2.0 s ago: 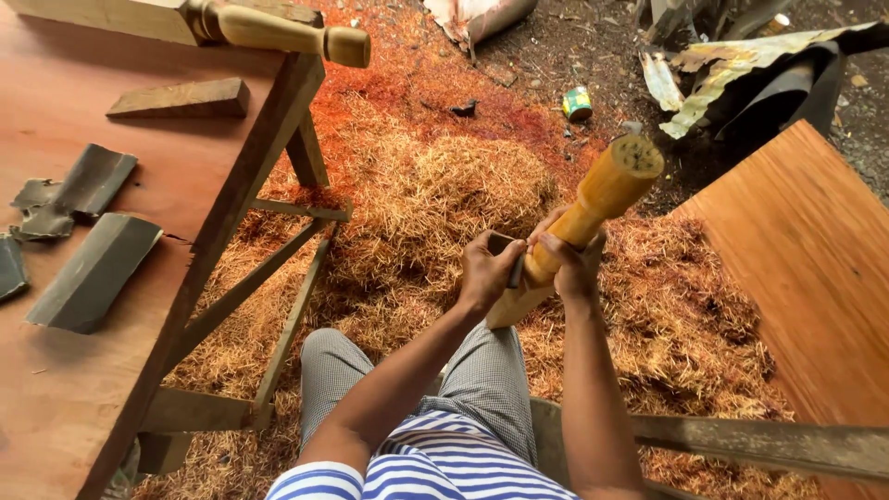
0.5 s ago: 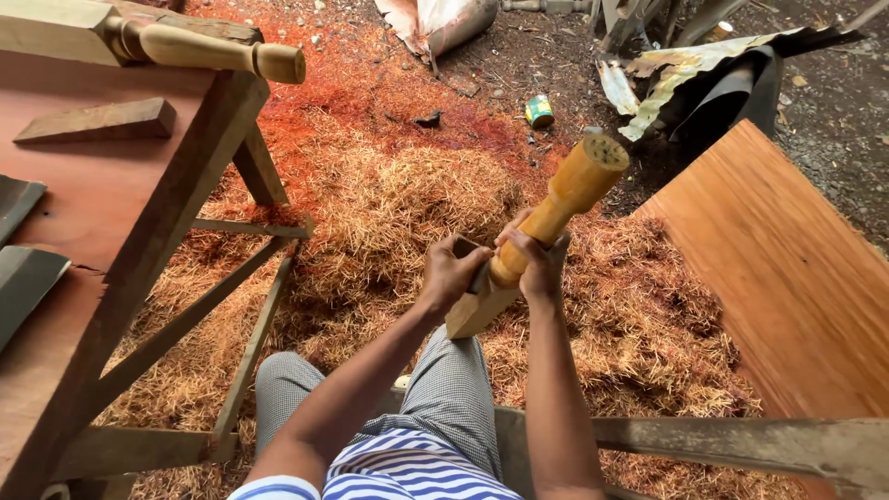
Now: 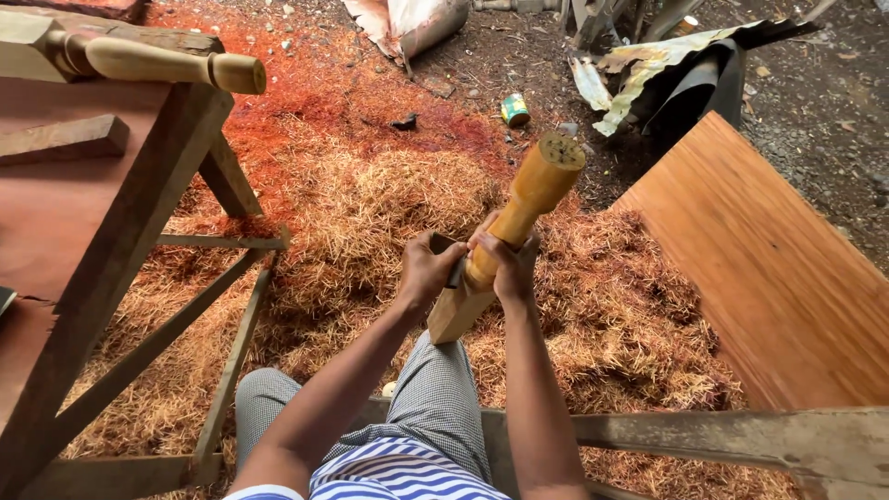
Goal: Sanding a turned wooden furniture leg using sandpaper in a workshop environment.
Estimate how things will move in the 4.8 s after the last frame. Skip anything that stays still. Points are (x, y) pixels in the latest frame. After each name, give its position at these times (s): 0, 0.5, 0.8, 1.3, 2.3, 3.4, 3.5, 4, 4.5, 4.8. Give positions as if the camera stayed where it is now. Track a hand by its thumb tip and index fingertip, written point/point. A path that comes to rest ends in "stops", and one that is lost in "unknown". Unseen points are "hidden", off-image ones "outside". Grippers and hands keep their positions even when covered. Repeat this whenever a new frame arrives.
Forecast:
yellow turned wooden furniture leg: (501, 239) (502, 236) (499, 236) (501, 233) (493, 220) (505, 233) (517, 233) (491, 255) (447, 272) (450, 268)
small folded gray sandpaper: (450, 258) (448, 270) (448, 263) (448, 270) (448, 259) (449, 243) (433, 247) (441, 274) (406, 283) (409, 278)
left hand: (463, 247)/(458, 249) (460, 261)/(455, 260) (456, 249)/(455, 248) (460, 258)/(454, 258) (456, 242)/(454, 245) (461, 230)/(456, 235) (444, 232)/(436, 234) (452, 260)/(445, 259) (421, 275)/(417, 276) (425, 271)/(419, 272)
right hand: (481, 232)/(485, 224) (485, 227)/(488, 219) (481, 229)/(487, 219) (482, 226)/(485, 219) (474, 215)/(480, 209) (486, 233)/(491, 212) (496, 239)/(499, 216) (468, 270)/(471, 244) (422, 291)/(427, 258) (423, 285)/(431, 256)

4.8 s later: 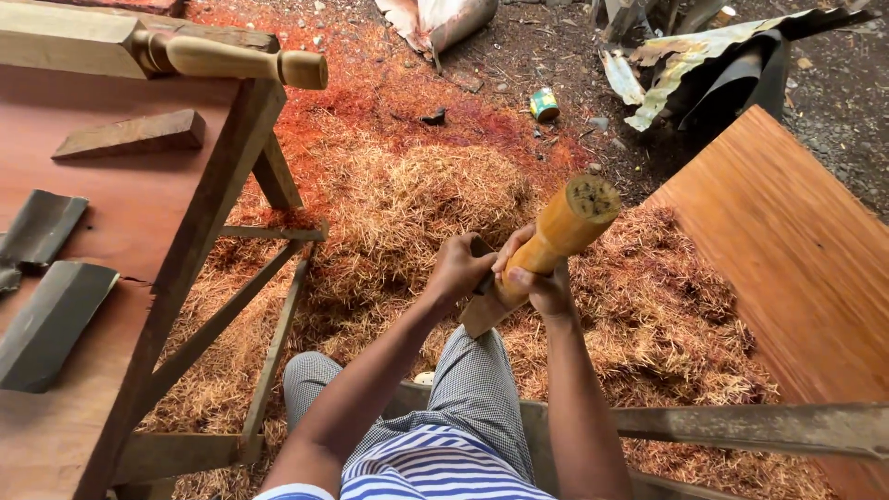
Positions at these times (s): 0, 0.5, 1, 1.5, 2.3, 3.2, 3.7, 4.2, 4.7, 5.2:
yellow turned wooden furniture leg: (538, 254) (569, 232) (573, 226) (576, 236) (581, 234) (597, 248) (591, 255) (586, 257) (576, 249) (580, 247)
small folded gray sandpaper: (482, 264) (500, 284) (510, 260) (509, 245) hidden (502, 310) (506, 288) (509, 289) (507, 268) (517, 265)
left hand: (498, 258)/(492, 259) (511, 270)/(502, 272) (517, 245)/(508, 249) (518, 238)/(510, 237) (504, 310)/(528, 265) (519, 322)/(516, 272) (527, 280)/(512, 250) (527, 281)/(515, 260) (521, 254)/(506, 232) (526, 248)/(515, 235)
right hand: (512, 269)/(516, 242) (548, 238)/(547, 214) (548, 230)/(554, 208) (559, 245)/(557, 222) (568, 219)/(572, 207) (598, 235)/(595, 213) (589, 265)/(574, 246) (581, 266)/(567, 246) (549, 246)/(554, 235) (560, 233)/(566, 227)

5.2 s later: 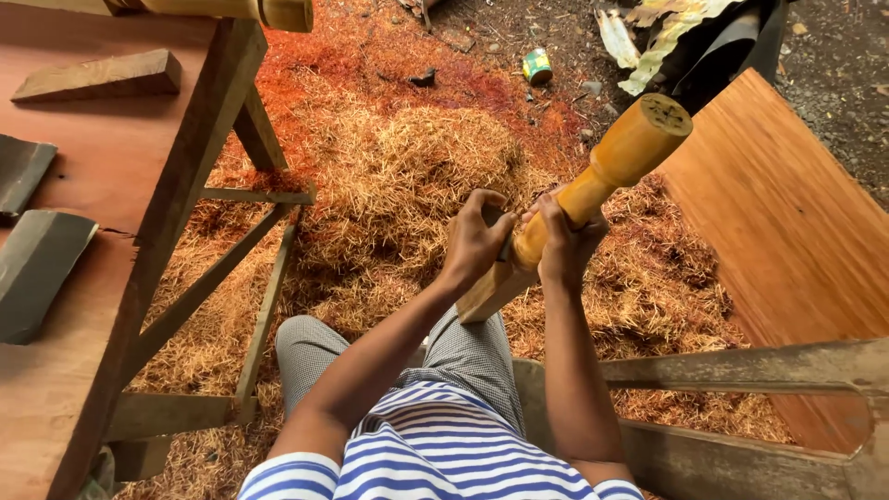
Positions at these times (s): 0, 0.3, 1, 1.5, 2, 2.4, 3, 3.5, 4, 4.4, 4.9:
yellow turned wooden furniture leg: (565, 212) (563, 213) (560, 215) (550, 210) stops
small folded gray sandpaper: (501, 233) (495, 235) (486, 241) (487, 232) (482, 235) (480, 239) (474, 244) (474, 241) (473, 258) (470, 260) (475, 246)
left hand: (511, 216)/(500, 203) (510, 227)/(499, 207) (501, 232)/(492, 209) (506, 220)/(496, 196) (494, 219)/(481, 200) (491, 224)/(480, 201) (487, 227)/(476, 212) (488, 223)/(479, 214) (485, 239)/(473, 227) (484, 242)/(473, 230) (489, 233)/(478, 214)
right hand: (545, 198)/(552, 192) (544, 211)/(541, 204) (538, 215)/(543, 197) (527, 208)/(531, 198) (522, 196)/(528, 193) (520, 203)/(522, 199) (520, 203)/(524, 196) (517, 205)/(519, 198) (517, 200)/(518, 194) (520, 200)/(522, 192) (521, 210)/(528, 189)

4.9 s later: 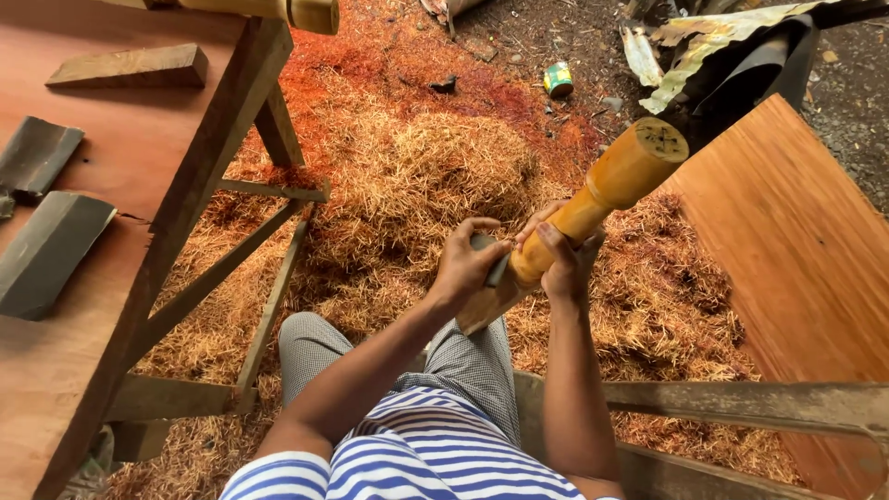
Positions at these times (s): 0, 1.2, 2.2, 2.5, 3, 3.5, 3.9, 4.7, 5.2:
left hand: (506, 246)/(496, 226) (507, 235)/(496, 217) (503, 245)/(492, 228) (508, 244)/(497, 225) (509, 232)/(502, 212) (510, 240)/(502, 223) (513, 243)/(505, 224) (515, 245)/(507, 225) (499, 258)/(487, 243)
right hand: (542, 226)/(550, 206) (543, 205)/(549, 202) (544, 202)/(549, 201) (542, 206)/(546, 205) (540, 209)/(544, 206) (550, 212)/(554, 207) (549, 214)/(550, 208) (544, 219)/(547, 210) (539, 207)/(540, 206)

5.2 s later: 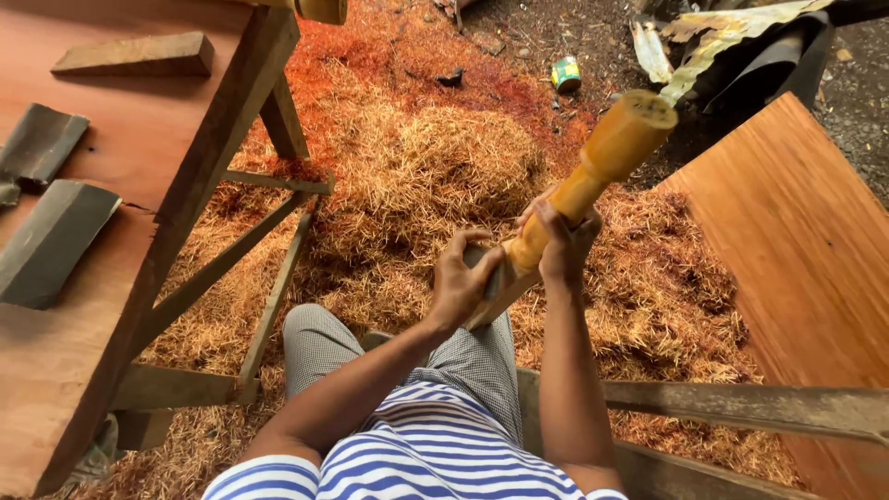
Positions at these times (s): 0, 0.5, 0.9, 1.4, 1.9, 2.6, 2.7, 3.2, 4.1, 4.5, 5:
yellow turned wooden furniture leg: (563, 208) (567, 209) (566, 206) (563, 213) (563, 212) (588, 231) (615, 234) (603, 226) (595, 222) (607, 226) (606, 228)
small folded gray sandpaper: (485, 269) (499, 240) (477, 260) (490, 256) (494, 244) (477, 250) (480, 273) hidden hidden (485, 274) (509, 271)
left hand: (500, 254)/(488, 238) (513, 225)/(502, 206) (490, 240)/(480, 225) (507, 244)/(499, 226) (507, 229)/(499, 211) (490, 240)/(491, 221) (494, 269)/(504, 239) (511, 310)/(539, 261) (504, 314)/(521, 280) (502, 262)/(496, 232) (526, 256)/(516, 232)
right hand: (541, 203)/(542, 201) (547, 202)/(549, 196) (549, 191)/(551, 185) (543, 207)/(543, 202) (538, 209)/(540, 206) (572, 229)/(580, 203) (608, 227)/(617, 200) (590, 231)/(596, 197) (594, 230)/(575, 197) (602, 236)/(592, 169) (613, 218)/(607, 205)

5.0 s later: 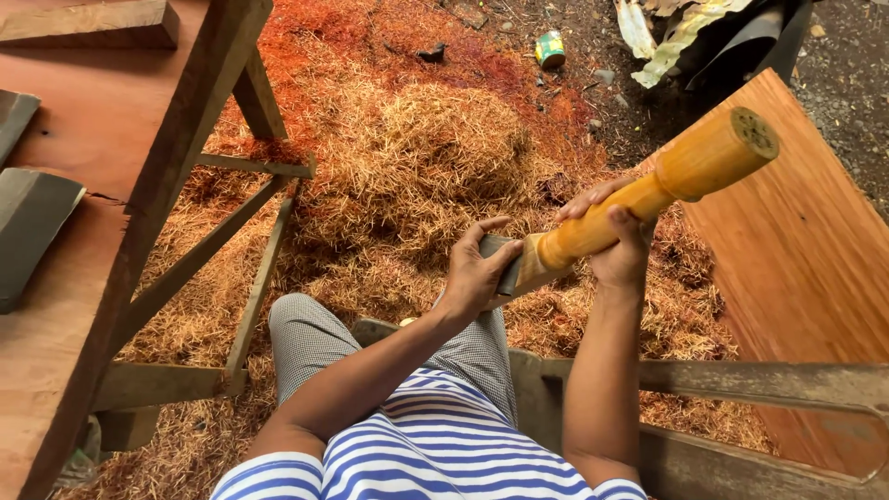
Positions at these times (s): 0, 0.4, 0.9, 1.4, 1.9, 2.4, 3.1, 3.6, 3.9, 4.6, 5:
yellow turned wooden furniture leg: (607, 219) (590, 213) (576, 200) (555, 196) (550, 198) (569, 209) (582, 216) (575, 217) (574, 219) (576, 221) (601, 222)
small folded gray sandpaper: (503, 261) (505, 258) (498, 256) (488, 249) (484, 228) (468, 221) (509, 237) (507, 248) (505, 234) (505, 235) (483, 237)
left hand: (521, 246)/(510, 221) (521, 239)/(508, 214) (512, 239)/(500, 216) (502, 230)/(489, 210) (495, 209)/(484, 192) (481, 203)/(473, 190) (521, 221)/(514, 202) (520, 233)/(511, 214) (523, 219)/(512, 203) (524, 222)/(515, 205) (499, 220)/(497, 212)
right hand: (615, 210)/(607, 195) (581, 197)/(587, 186) (561, 177)/(565, 175) (542, 174)/(544, 176) (533, 179)/(534, 182) (552, 190)/(557, 182) (570, 196)/(575, 189) (565, 194)/(569, 190) (559, 199)/(562, 193) (566, 204)/(571, 196) (599, 201)/(602, 188)

